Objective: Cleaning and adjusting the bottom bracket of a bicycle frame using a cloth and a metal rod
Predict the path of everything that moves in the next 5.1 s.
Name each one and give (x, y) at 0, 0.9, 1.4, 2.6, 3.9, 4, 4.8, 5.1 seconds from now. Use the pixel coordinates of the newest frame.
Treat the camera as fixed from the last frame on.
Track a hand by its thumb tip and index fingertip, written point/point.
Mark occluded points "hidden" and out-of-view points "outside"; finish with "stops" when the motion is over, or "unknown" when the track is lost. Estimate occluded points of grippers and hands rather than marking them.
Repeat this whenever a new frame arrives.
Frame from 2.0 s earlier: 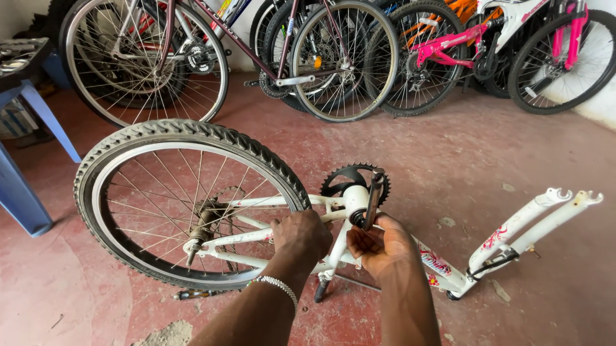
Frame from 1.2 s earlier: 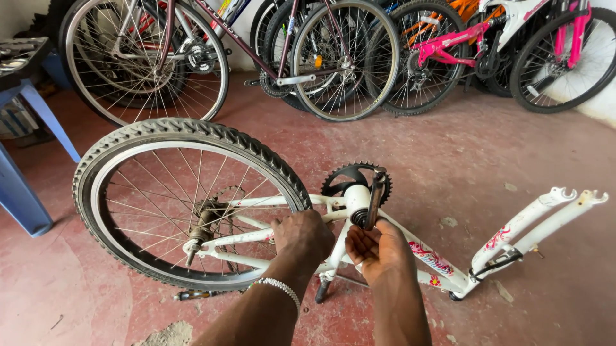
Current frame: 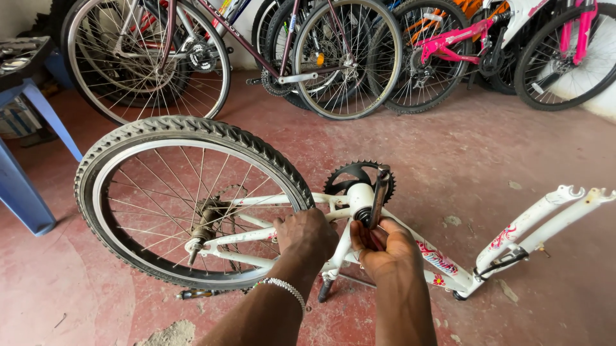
left hand: (332, 230)/(317, 236) (336, 229)/(316, 234) (337, 231)/(317, 234) (335, 231)/(318, 236) (362, 223)/(328, 240) (360, 223)/(326, 237) (357, 223)/(326, 242) (362, 219)/(328, 242)

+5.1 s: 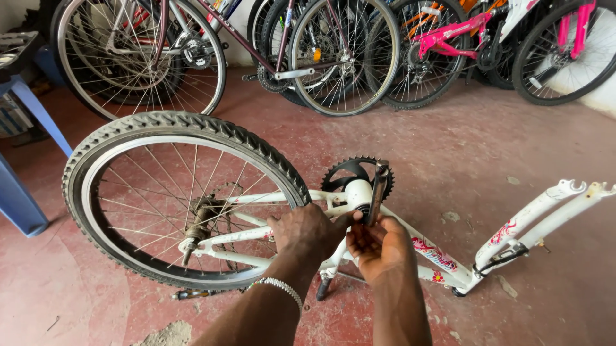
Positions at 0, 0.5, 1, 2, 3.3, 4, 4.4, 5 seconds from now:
right hand: (378, 210)/(375, 221) (370, 227)/(366, 229) (380, 210)/(375, 218) (379, 221)/(371, 220) (379, 219)/(376, 221) (377, 215)/(375, 223) stops

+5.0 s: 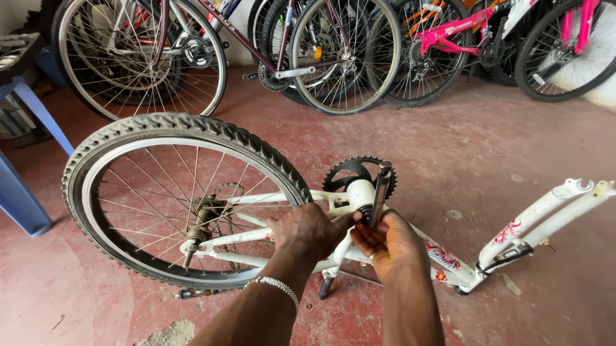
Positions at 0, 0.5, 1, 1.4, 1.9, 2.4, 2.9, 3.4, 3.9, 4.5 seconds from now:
left hand: (361, 215)/(323, 234) (362, 212)/(326, 239) (363, 213)/(326, 230) (363, 215)/(327, 241) (361, 215)/(325, 240) (360, 218)/(325, 239) (362, 211)/(324, 233) (355, 204)/(322, 237) stops
right hand: (380, 212)/(378, 219) (384, 210)/(374, 219) (382, 215)/(371, 219) (378, 208)/(374, 221) (375, 205)/(374, 221) (380, 209)/(380, 224) (383, 225)/(374, 226) (392, 224)/(374, 224) (364, 231)/(384, 214) (365, 215)/(377, 217)

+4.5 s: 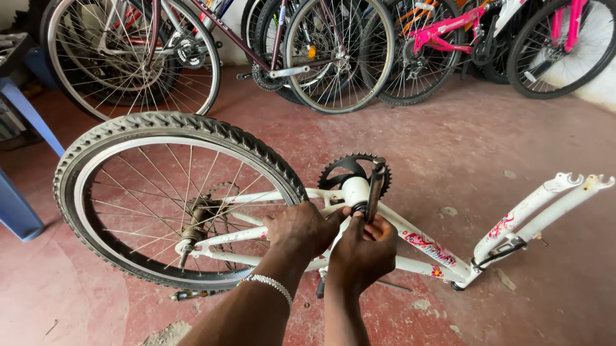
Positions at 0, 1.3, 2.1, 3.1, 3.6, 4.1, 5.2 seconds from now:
right hand: (360, 216)/(371, 217) (363, 213)/(372, 215) (377, 207)/(374, 222) (379, 209)/(372, 221) (379, 214)/(372, 222) (376, 216)/(372, 219) (374, 210)/(372, 217)

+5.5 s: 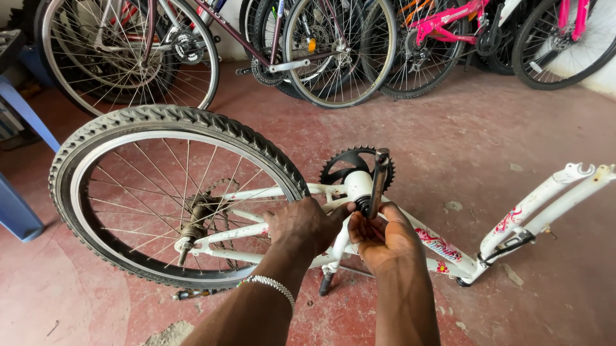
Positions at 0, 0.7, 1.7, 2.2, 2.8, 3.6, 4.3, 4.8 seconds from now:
right hand: (378, 201)/(373, 212) (381, 202)/(376, 211) (378, 204)/(373, 211) (380, 203)/(374, 212) (380, 212)/(378, 212) (381, 205)/(369, 215) (377, 203)/(372, 212) (381, 213)/(371, 211)

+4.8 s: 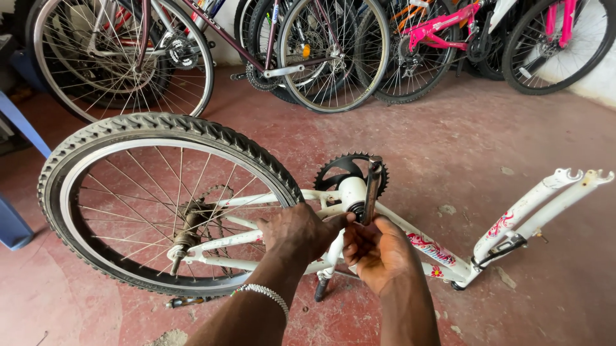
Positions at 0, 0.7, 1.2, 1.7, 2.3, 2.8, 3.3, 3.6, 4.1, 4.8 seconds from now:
metal crank with black chainring: (372, 190) (372, 190) (372, 190) (372, 190) (372, 190) (372, 190) (372, 190) (372, 190) (370, 190) (357, 189)
left hand: (354, 215)/(315, 241) (353, 214)/(316, 240) (349, 209)/(318, 248) (349, 211)/(316, 238) (349, 211)/(317, 239) (352, 209)/(318, 240) (348, 203)/(316, 237) (344, 200)/(321, 222) (331, 183)/(311, 229) (341, 254)/(313, 230)
right hand: (374, 217)/(364, 215) (373, 215)/(365, 214) (374, 215)/(366, 213) (387, 207)/(381, 207) (380, 212)/(378, 217) (374, 210)/(373, 221) (372, 204)/(357, 219) (387, 212)/(379, 215) (376, 198)/(363, 206) (360, 229)/(363, 229)

